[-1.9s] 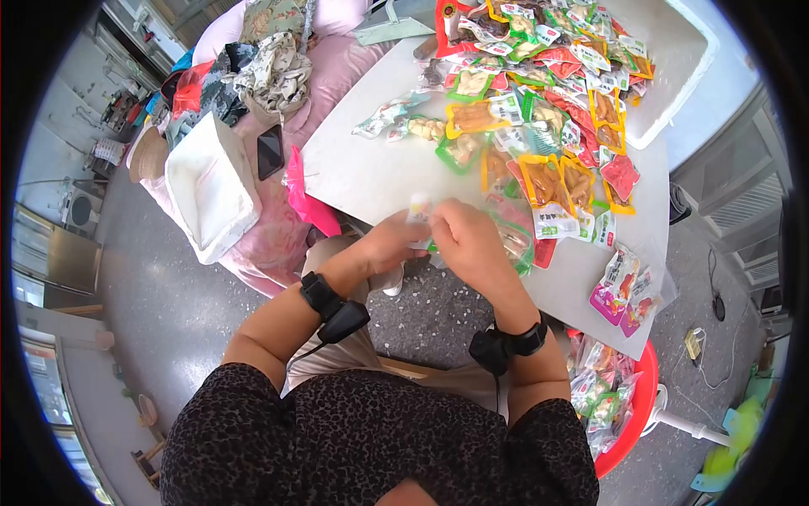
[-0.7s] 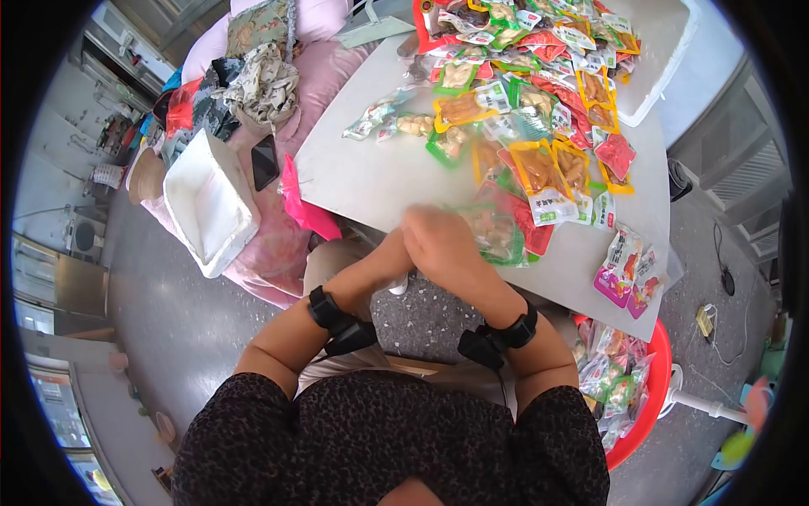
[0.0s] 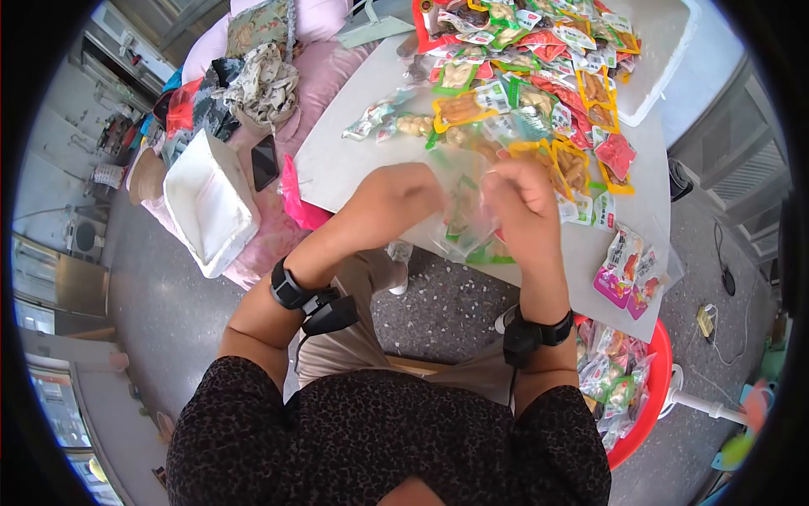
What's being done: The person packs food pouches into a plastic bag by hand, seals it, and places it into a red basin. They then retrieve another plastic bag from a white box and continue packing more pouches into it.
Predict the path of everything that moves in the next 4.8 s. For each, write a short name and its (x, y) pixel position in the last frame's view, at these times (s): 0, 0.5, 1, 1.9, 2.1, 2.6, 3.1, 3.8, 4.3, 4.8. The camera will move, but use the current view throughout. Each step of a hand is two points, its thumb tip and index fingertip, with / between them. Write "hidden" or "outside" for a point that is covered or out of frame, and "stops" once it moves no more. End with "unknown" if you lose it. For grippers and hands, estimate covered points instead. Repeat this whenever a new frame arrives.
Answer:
clear zip plastic bag: (463, 209) (482, 200) (498, 184) (484, 187) (480, 183) (472, 196) (456, 215) (474, 245) (469, 247) (453, 262)
green-edged food pouch: (463, 213) (482, 211) (496, 196) (483, 200) (478, 196) (470, 209) (453, 230) hidden hidden hidden
green-edged food pouch: (451, 139) (451, 139) (467, 142) (433, 188) (433, 191) (400, 201) (384, 188) (416, 236) (416, 244) (458, 259)
left hand: (439, 199)/(432, 202) (438, 183)/(446, 181) (457, 160)/(458, 133) (443, 160)/(453, 138) (450, 174)/(466, 147) (392, 172)/(387, 172) (350, 163)/(348, 165) (406, 232)/(417, 226) (401, 228)/(413, 227) (397, 242)/(402, 240)
right hand: (487, 183)/(484, 185) (519, 176)/(519, 175) (530, 162)/(530, 163) (516, 159)/(516, 158) (509, 159)/(510, 159) (492, 169)/(491, 171) (457, 188)/(459, 191) (406, 220)/(417, 222) (383, 232)/(393, 231) (368, 245)/(381, 245)

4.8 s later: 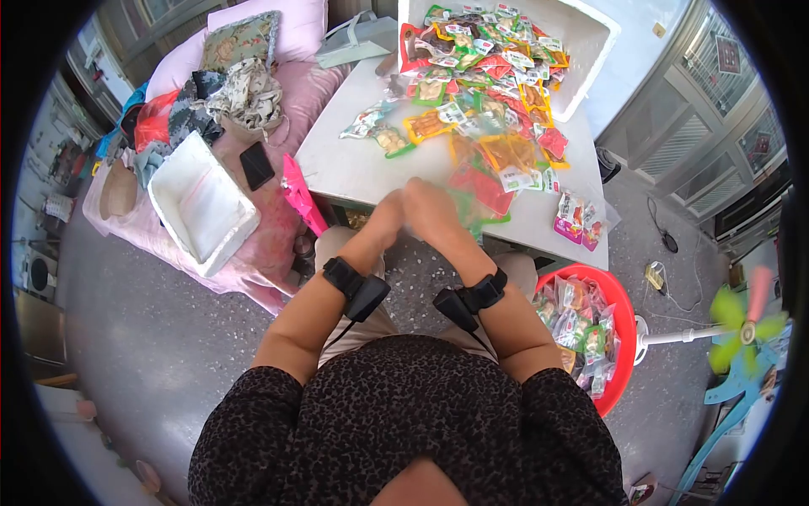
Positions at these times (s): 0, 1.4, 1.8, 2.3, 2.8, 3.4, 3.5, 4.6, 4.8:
clear zip plastic bag: (465, 206) (441, 183) (451, 188) (451, 173) (437, 179) (430, 174) (432, 175) (427, 192) (429, 197)
green-edged food pouch: (463, 210) (438, 202) (449, 207) (433, 186) (425, 196) (417, 190) (426, 192) (425, 205) (426, 209)
left hand: (416, 202)/(419, 202) (421, 190)/(417, 162) (437, 191)/(439, 182) (424, 162)/(422, 169) (423, 158)/(424, 165) (417, 149)/(421, 155) (421, 153)/(424, 159) (416, 168)/(419, 172) (420, 171)/(424, 175)
right hand: (409, 194)/(415, 197) (467, 151)/(466, 144) (480, 154)/(477, 149) (497, 155)/(496, 149) (475, 165)/(481, 161) (474, 164)/(472, 158) (468, 164)/(473, 162) (450, 188)/(451, 187) (444, 190)/(448, 193)

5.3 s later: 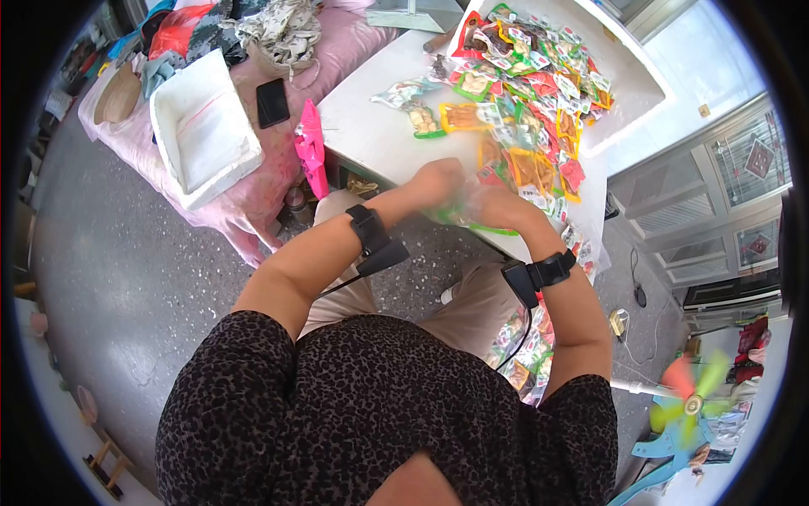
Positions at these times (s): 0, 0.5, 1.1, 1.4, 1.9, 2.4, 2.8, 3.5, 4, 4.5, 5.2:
clear zip plastic bag: (465, 200) (458, 205) (443, 202) (447, 204) (460, 187) (469, 190) (460, 182) (460, 179) (457, 169) (453, 167) (464, 172)
green-edged food pouch: (453, 213) (449, 216) (435, 211) (440, 212) (443, 190) (457, 191) (450, 184) (445, 179) (441, 163) (440, 161) (452, 169)
left hand: (460, 177)/(460, 180) (452, 179)/(453, 185) (446, 173)/(448, 176) (440, 172)/(441, 176) (443, 149)/(440, 136) (437, 182)/(432, 164) (441, 176)/(443, 162) (449, 157)/(440, 154) (487, 210)/(481, 196) (472, 203)/(474, 196) (502, 219)/(507, 212)
right hand: (474, 212)/(469, 209) (474, 204)/(470, 194) (470, 204)/(466, 202) (465, 198)/(464, 193) (482, 185)/(479, 176) (481, 192)/(477, 176) (478, 185)/(482, 173) (479, 180)/(481, 176) (482, 186)/(477, 167) (476, 190)/(474, 174) (489, 191)/(482, 180)

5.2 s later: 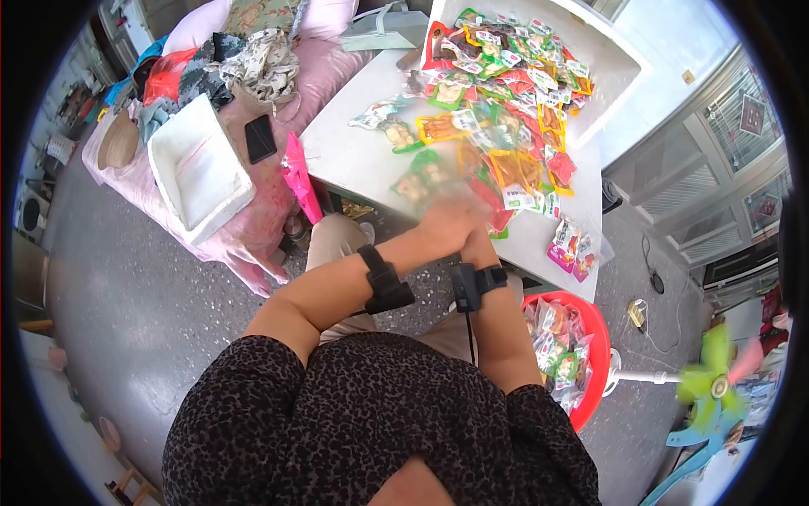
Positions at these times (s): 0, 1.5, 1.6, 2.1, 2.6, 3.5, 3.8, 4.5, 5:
clear zip plastic bag: (436, 181) (447, 183) (436, 177) (451, 239) (567, 313) (564, 395) (581, 355) (581, 355) hidden
green-edged food pouch: hidden (446, 180) (446, 178) (485, 260) (562, 309) hidden hidden hidden hidden
green-edged food pouch: (423, 180) (423, 193) (418, 194) (452, 263) (544, 306) hidden hidden hidden hidden
left hand: (478, 222)/(482, 214) (427, 149)/(428, 151) (420, 134)/(424, 137) (463, 210)/(464, 211) (497, 246)/(500, 249) (403, 256)/(401, 254) (400, 255)/(396, 254) (396, 255)/(395, 252) (302, 182)/(302, 180)
right hand: (465, 196)/(458, 187) (489, 188)/(491, 184) (492, 182)/(495, 180) (491, 251)/(498, 237) (581, 308)/(587, 308) (543, 396)/(542, 400) (585, 369)/(584, 374) (526, 310)/(526, 309) (471, 294)/(477, 286)

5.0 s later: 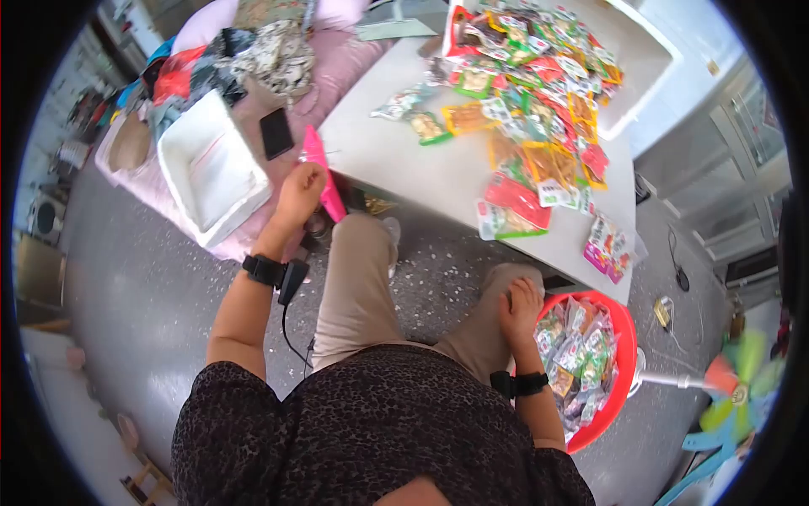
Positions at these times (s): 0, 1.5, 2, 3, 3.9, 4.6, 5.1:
clear zip plastic bag: hidden (315, 177) (436, 258) (437, 238) (445, 254) (467, 270) (491, 275)
left hand: (322, 179)/(321, 177) (307, 160)/(320, 164) (395, 199)/(408, 208) (457, 265)/(446, 264) (436, 246)/(439, 229) (471, 242)/(486, 212) (491, 220)/(497, 213)
right hand: (505, 298)/(511, 289) (501, 279)/(510, 268) (491, 258)/(479, 252) (444, 269)/(453, 266) (460, 257)/(460, 257) (484, 286)/(483, 285) (505, 280)/(503, 277)

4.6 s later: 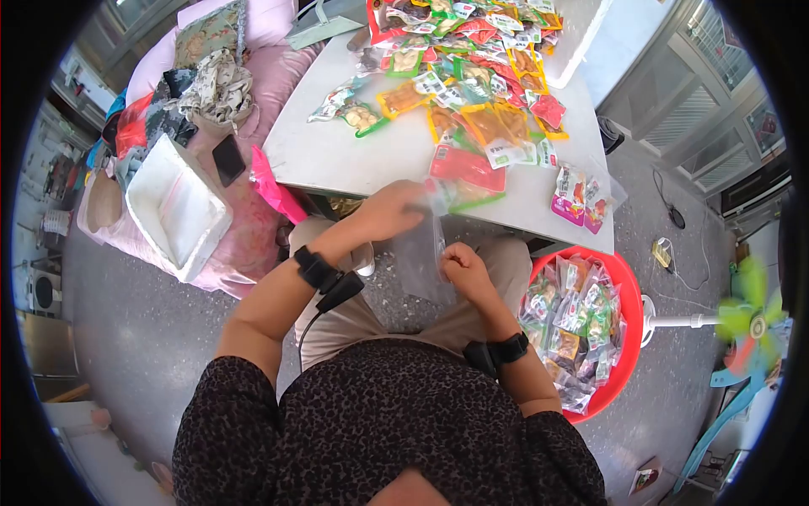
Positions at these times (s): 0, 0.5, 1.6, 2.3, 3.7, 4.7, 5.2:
clear zip plastic bag: (423, 250) (450, 251) (495, 73) (460, 150) (454, 158) (428, 170) (406, 163)
green-edged food pouch: (461, 195) (465, 190) (364, 103) (385, 157) (374, 182) (411, 172) (402, 174)
left hand: (418, 222)/(427, 188) (437, 194)/(443, 186) (331, 78)/(341, 78) (352, 137)/(357, 139) (349, 164)/(351, 166) (396, 175)/(394, 174) (396, 158)/(393, 167)
right hand: (444, 263)/(443, 263) (466, 253)/(464, 251) (492, 97)/(493, 89) (417, 162)/(420, 158) (411, 170)/(411, 173) (416, 162)/(416, 161) (404, 173)/(401, 172)

